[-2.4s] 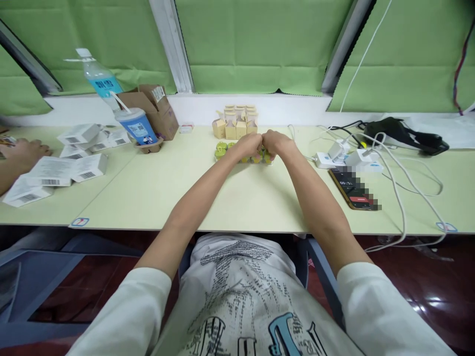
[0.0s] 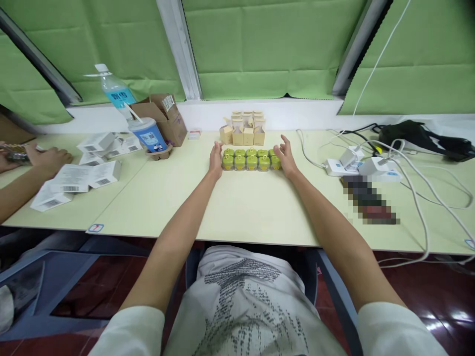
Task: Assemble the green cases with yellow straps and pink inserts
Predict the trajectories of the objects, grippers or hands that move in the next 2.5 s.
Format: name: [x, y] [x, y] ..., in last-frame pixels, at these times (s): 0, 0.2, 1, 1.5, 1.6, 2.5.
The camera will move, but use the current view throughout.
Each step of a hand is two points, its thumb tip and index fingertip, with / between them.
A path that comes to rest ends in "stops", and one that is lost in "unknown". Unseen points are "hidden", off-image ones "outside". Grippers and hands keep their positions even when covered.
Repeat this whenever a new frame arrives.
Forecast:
left hand: [215, 137]/[224, 142] [239, 159]/[221, 145] [240, 169]/[224, 145] stops
right hand: [267, 152]/[281, 135] [259, 170]/[281, 137] [260, 168]/[272, 140] [259, 168]/[271, 140] unknown

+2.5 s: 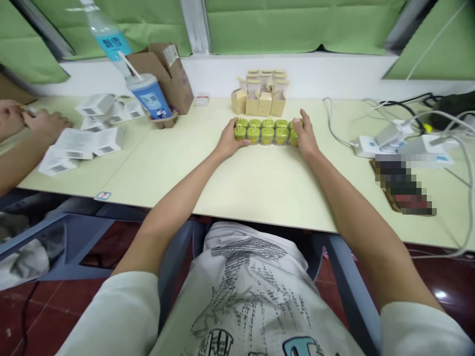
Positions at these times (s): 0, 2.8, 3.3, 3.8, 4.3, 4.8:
green case with yellow strap: [240, 133] [241, 133] [240, 133] [232, 125] [242, 170] [242, 170]
green case with yellow strap: [241, 124] [242, 123] [240, 131] [237, 142] [242, 156] [242, 156]
green case with yellow strap: [253, 133] [253, 133] [253, 133] [253, 133] [253, 133] [254, 122]
left hand: [253, 143]/[242, 119] [244, 141]/[239, 97] [247, 143]/[241, 110] unknown
right hand: [295, 121]/[298, 106] [272, 101]/[270, 98] [235, 115]/[234, 113] [237, 121]/[234, 120] [256, 142]/[253, 137] [249, 115]/[249, 112]

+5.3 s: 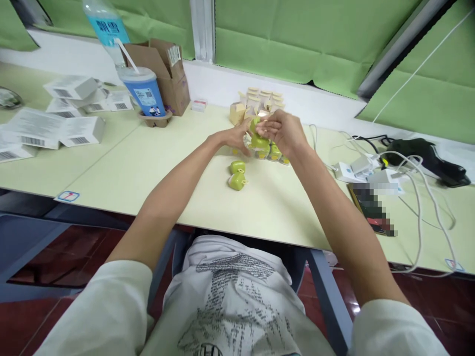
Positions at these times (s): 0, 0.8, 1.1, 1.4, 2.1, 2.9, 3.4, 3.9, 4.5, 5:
green case with yellow strap: [255, 127] [258, 179] stops
green case with yellow strap: [255, 141] [252, 166] stops
green case with yellow strap: [263, 150] [264, 149] [265, 149] [265, 148] [274, 177] stops
green case with yellow strap: [264, 142] hidden hidden hidden [266, 164] stops
green case with yellow strap: [275, 152] [275, 152] [275, 152] [275, 152] [275, 152] [278, 150] [280, 149] [280, 146] [286, 173] [288, 180]
green case with yellow strap: [276, 143] [276, 143] [276, 143] [276, 143] [276, 143] hidden hidden [278, 137] [283, 155] [284, 167]
left hand: [246, 156]/[255, 118] [260, 161]/[270, 116] [263, 162]/[268, 124] unknown
right hand: [264, 121]/[265, 120] [272, 130]/[271, 125] [263, 133]/[263, 130] [266, 126]/[269, 124] [280, 161]/[277, 157] [276, 136]/[278, 131] [282, 128]/[292, 119] [280, 124]/[289, 120] [289, 154]/[292, 155] [297, 167]/[291, 164]

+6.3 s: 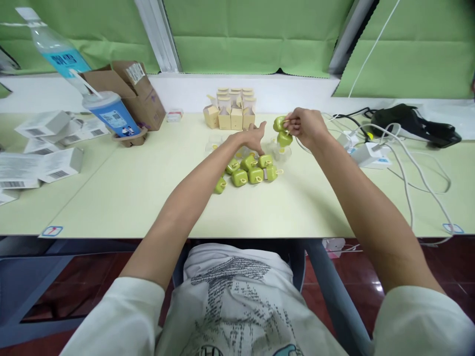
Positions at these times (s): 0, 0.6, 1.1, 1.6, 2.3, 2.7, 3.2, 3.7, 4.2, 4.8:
green case with yellow strap: [281, 125] [286, 177] stops
green case with yellow strap: [284, 138] [284, 165] stops
clear plastic holder: [282, 153] [282, 153] [282, 153] [282, 153] [282, 153] [282, 153] [282, 153] [279, 147] [279, 146] [269, 149]
left hand: [265, 162]/[268, 121] [264, 139]/[272, 134] [204, 137]/[207, 132] [207, 138]/[204, 129] [206, 135]/[202, 124] [206, 134]/[202, 124] [206, 134]/[203, 126] [205, 135]/[201, 126] [205, 135]/[202, 126] [207, 137]/[208, 129]
right hand: [284, 110]/[290, 117] [296, 164]/[291, 161] [287, 150]/[279, 143] [278, 153]/[271, 145] [278, 149]/[274, 143] [282, 153]/[277, 151] [277, 147]/[273, 146] [273, 119]/[279, 139] [274, 141]/[275, 141] [269, 143]/[266, 141]

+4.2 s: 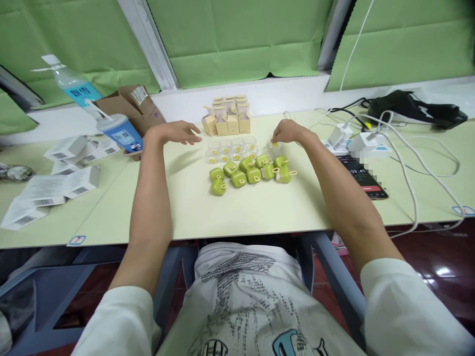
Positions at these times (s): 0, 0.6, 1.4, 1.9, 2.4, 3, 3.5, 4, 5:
clear plastic holder: [275, 145] [266, 150] [261, 150] [263, 148] [264, 150] [262, 150] [262, 150] [259, 151] [258, 151]
left hand: [204, 143]/[201, 135] [206, 144]/[207, 137] [218, 149]/[219, 142] [225, 154]/[225, 149] [224, 153]/[225, 149] [218, 151]/[223, 148] [213, 151]/[223, 147] [216, 153]/[223, 148] [228, 152]/[225, 148]
right hand: [271, 141]/[272, 141] [266, 144]/[264, 142] [261, 142]/[252, 137] [253, 147]/[250, 141] [261, 153]/[252, 143] [261, 148]/[251, 142] [264, 146]/[251, 141] [257, 148]/[252, 147] unknown

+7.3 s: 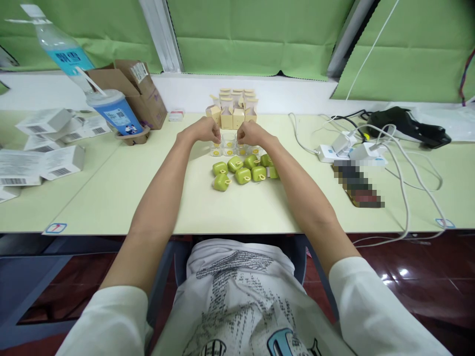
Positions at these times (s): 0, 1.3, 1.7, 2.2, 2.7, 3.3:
left hand: [218, 143]/[219, 141] [218, 143]/[217, 141] [219, 145]/[223, 133] stops
right hand: [239, 143]/[237, 141] [240, 142]/[230, 137] [242, 141]/[231, 139] [251, 146]/[249, 140] [261, 139]/[263, 134] [270, 145]/[266, 142]

